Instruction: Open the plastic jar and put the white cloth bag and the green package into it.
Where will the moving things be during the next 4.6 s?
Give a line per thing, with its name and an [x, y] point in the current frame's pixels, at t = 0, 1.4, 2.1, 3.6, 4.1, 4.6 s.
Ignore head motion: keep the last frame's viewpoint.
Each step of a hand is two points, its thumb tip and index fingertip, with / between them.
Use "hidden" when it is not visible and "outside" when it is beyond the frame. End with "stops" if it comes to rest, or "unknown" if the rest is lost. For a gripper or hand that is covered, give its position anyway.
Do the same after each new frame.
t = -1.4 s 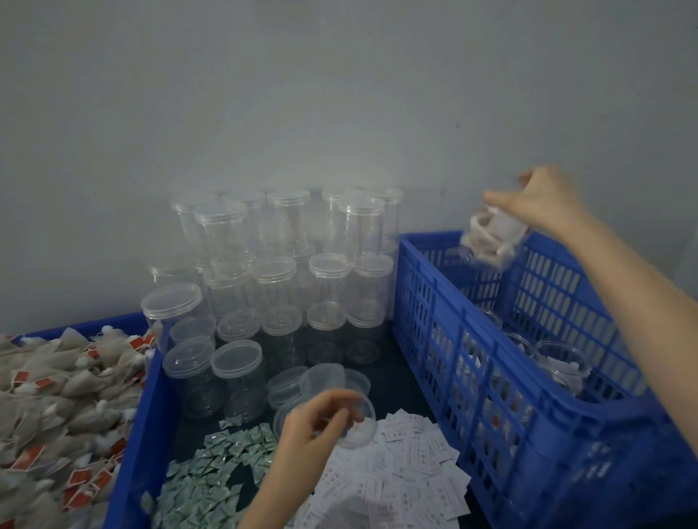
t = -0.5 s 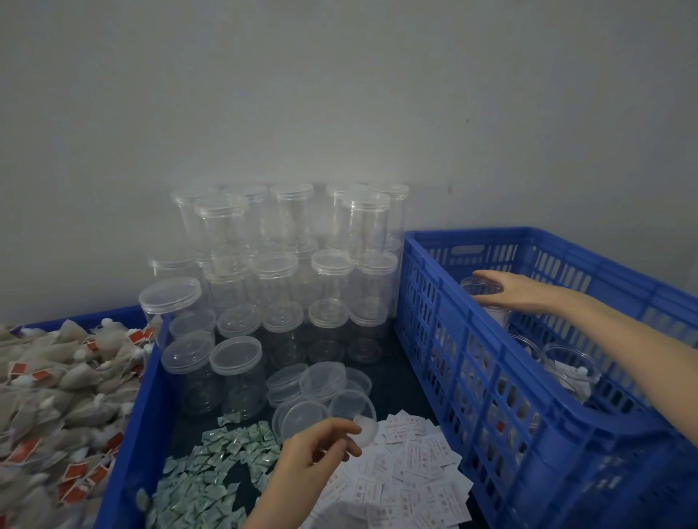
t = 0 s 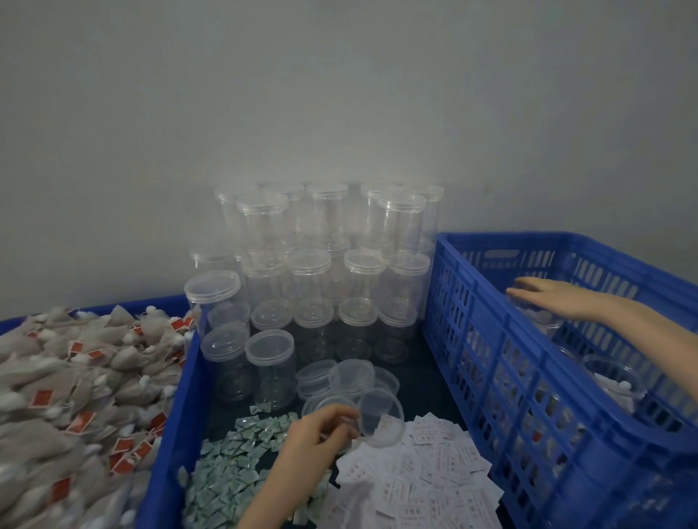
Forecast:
clear plastic jar filled with cloth bags: [536, 321] [526, 332] [526, 332] hidden hidden hidden
clear plastic jar filled with cloth bags: [611, 384] outside [672, 421] hidden hidden hidden
clear plastic jar: [218, 313] [218, 313] [218, 313] [218, 313] [207, 303] [284, 359]
clear round plastic lid: [213, 285] [213, 285] [213, 285] [213, 285] [202, 275] [277, 326]
left hand: [345, 426]/[362, 421] [365, 446]/[385, 442] [381, 440]/[401, 436] [240, 299]/[177, 271] [227, 287]/[170, 263] [300, 356]/[285, 294]
right hand: [505, 291]/[515, 282] [673, 362]/outside [655, 430]/[647, 428] [277, 323]/[267, 324] [266, 324]/[257, 318] [264, 385]/[278, 324]

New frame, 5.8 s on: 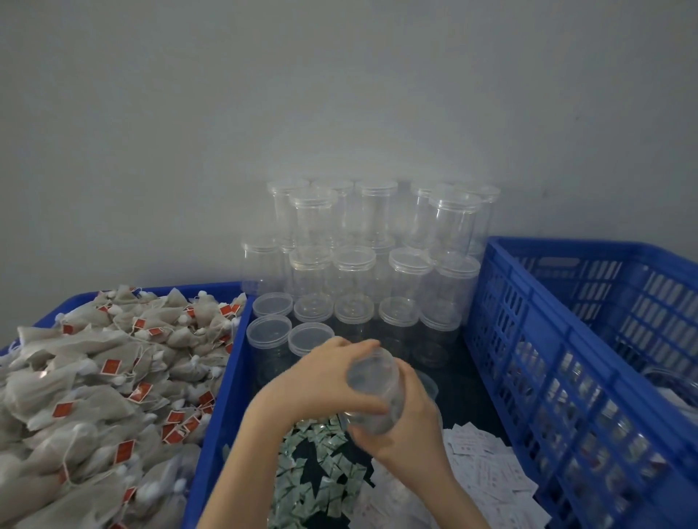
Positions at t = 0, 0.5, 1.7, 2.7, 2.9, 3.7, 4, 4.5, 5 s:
clear plastic jar: [374, 401] [367, 387] [473, 395] [423, 359] [410, 350] [301, 373] [296, 374] [296, 375] [297, 413]
clear round plastic lid: [371, 376] [362, 354] [418, 330] hidden hidden [445, 393] stops
white cloth bag with red tag: hidden hidden hidden hidden hidden hidden [207, 316] [277, 322] [299, 435]
left hand: [388, 403]/[384, 336] [397, 363]/[362, 312] [442, 346]/[407, 312] unknown
right hand: [346, 428]/[382, 357] [333, 408]/[375, 344] [435, 415]/[482, 367] unknown

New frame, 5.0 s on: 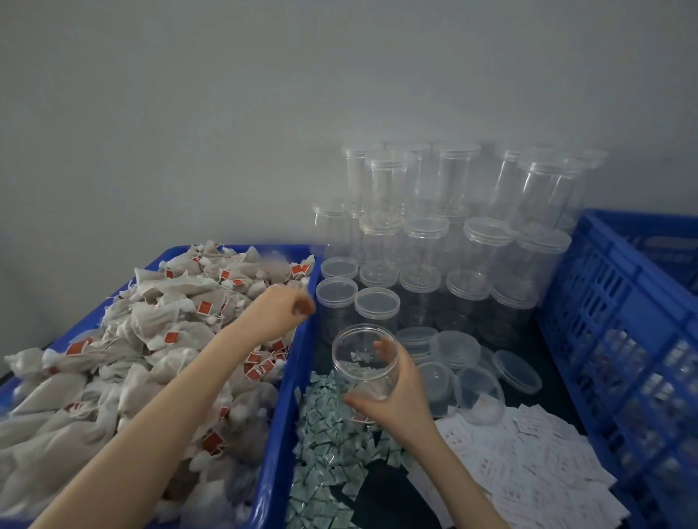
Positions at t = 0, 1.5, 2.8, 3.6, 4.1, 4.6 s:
clear plastic jar: [366, 368] [328, 384] [332, 385] [346, 384] stops
white cloth bag with red tag: [369, 387] [333, 407] [335, 406] [349, 406] hidden hidden
white cloth bag with red tag: hidden hidden hidden [263, 348] [352, 379] [346, 380]
left hand: [310, 315]/[319, 311] [287, 333]/[302, 326] [283, 343]/[289, 340] [270, 342]/[267, 342] [350, 378]/[368, 368] [282, 325]/[289, 318]
right hand: [339, 399]/[371, 338] [303, 423]/[336, 348] [302, 424]/[336, 351] [316, 421]/[354, 350] [321, 421]/[350, 351] [325, 426]/[359, 352]

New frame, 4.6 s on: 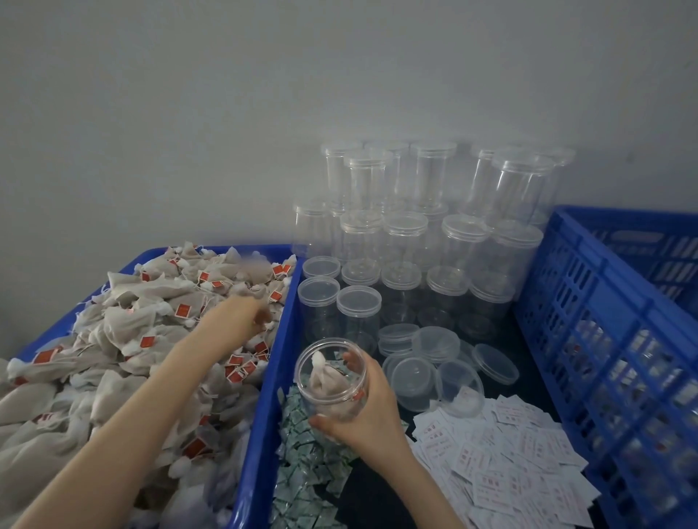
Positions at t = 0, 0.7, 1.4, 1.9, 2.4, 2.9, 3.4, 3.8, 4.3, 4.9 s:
clear plastic jar: [333, 383] [344, 381] [359, 384] [385, 398] [387, 385] [422, 393] [432, 389] [453, 396] [504, 388] [503, 382]
white cloth bag with red tag: hidden [261, 327] [358, 379] [395, 393] hidden hidden hidden hidden hidden hidden
small green packet: hidden hidden hidden hidden hidden hidden [415, 337] [454, 398] hidden hidden
left hand: [264, 326]/[271, 318] [265, 325]/[261, 320] [362, 366]/[375, 365] [411, 359]/[413, 364] [449, 350]/[453, 348] [337, 372]/[338, 370] [410, 337]/[416, 327] [445, 373]/[459, 375] [479, 489]/[488, 456] [460, 464]/[466, 468]
right hand: [306, 425]/[341, 349] [315, 423]/[349, 351] [326, 419]/[359, 347] [355, 425]/[387, 359] [376, 419]/[397, 390] [392, 427]/[427, 365] [398, 421]/[440, 357] [411, 424]/[454, 357] [464, 418]/[511, 363] [462, 411]/[514, 356]

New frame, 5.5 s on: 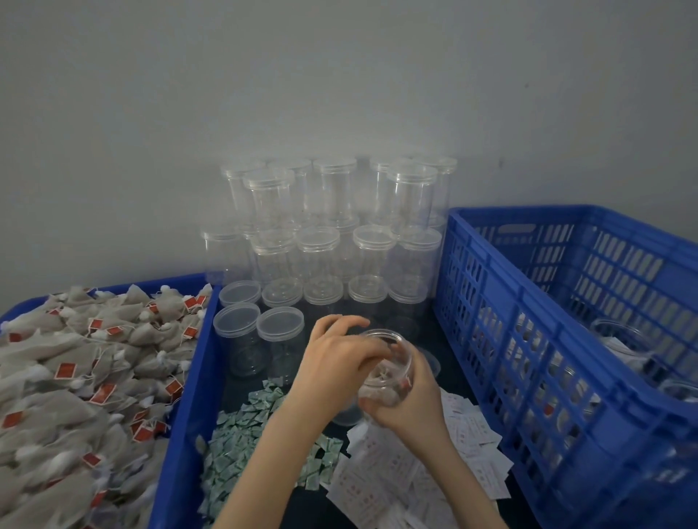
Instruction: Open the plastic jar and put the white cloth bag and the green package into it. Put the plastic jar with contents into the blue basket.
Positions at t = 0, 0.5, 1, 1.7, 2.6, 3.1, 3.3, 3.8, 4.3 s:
clear plastic jar: [384, 373] [383, 346] [427, 303] [587, 212] [581, 304] [579, 320] [580, 325] hidden hidden
white printed paper slip: [384, 371] [392, 335] [434, 286] hidden hidden hidden hidden hidden hidden
left hand: [379, 358]/[391, 355] [393, 355]/[354, 278] [445, 336]/[389, 244] [425, 355]/[445, 340] [439, 364]/[464, 351] [423, 355]/[444, 342] [416, 346]/[436, 333] [328, 334]/[335, 319] [297, 338]/[285, 308]
right hand: [357, 401]/[385, 339] [358, 369]/[389, 304] [402, 296]/[424, 234] [572, 182]/[607, 187] [559, 298]/[584, 283] [563, 303]/[577, 290] [559, 301]/[574, 288] [506, 220]/[528, 235] [320, 334]/[328, 338]

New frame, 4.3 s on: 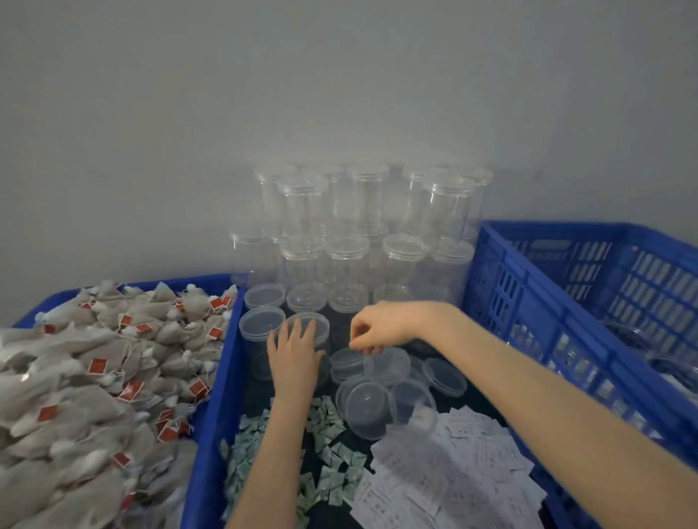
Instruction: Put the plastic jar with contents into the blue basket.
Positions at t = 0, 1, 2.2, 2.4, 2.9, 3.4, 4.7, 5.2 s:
clear plastic jar with lid: [309, 349] [354, 363] [368, 360] [373, 361] [371, 370] [375, 365] [378, 395] [376, 392]
left hand: [322, 346]/[311, 314] [375, 358]/[375, 311] [388, 336]/[350, 310] [401, 356]/[376, 295] [378, 386]/[384, 315] [379, 377]/[378, 300] [419, 401]/[396, 322] [391, 349]/[343, 337]
right hand: [350, 345]/[357, 349] [322, 392]/[339, 333] [335, 387]/[381, 330] [341, 395]/[385, 332] [343, 397]/[386, 334] [341, 390]/[387, 333] [344, 417]/[393, 356] [347, 420]/[394, 363]

